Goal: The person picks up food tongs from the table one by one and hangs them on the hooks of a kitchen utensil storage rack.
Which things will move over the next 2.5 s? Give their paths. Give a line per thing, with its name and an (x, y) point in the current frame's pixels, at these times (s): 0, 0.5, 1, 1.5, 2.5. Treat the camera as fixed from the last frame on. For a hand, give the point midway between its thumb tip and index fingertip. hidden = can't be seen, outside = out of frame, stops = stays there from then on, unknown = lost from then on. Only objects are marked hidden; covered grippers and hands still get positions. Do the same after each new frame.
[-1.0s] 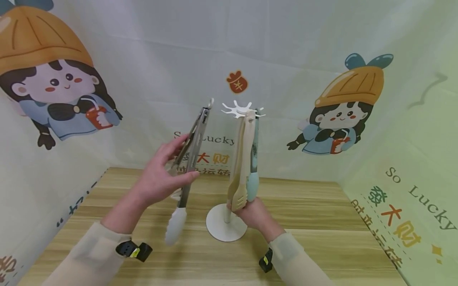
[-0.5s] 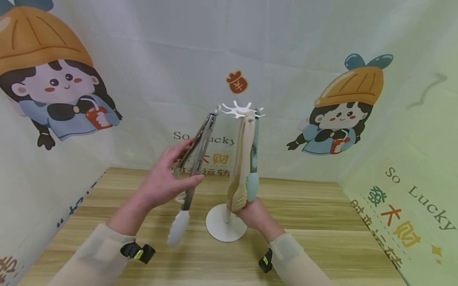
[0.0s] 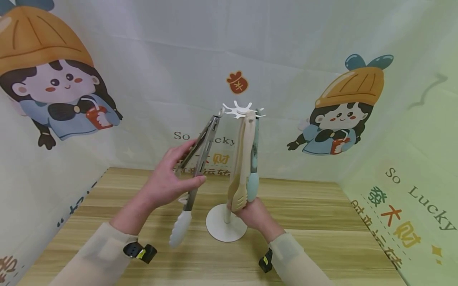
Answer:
metal tongs with white tips: (196, 176) (198, 176) (201, 177) (207, 177) (220, 174)
left hand: (197, 158) (199, 158) (203, 159) (208, 159) (217, 159)

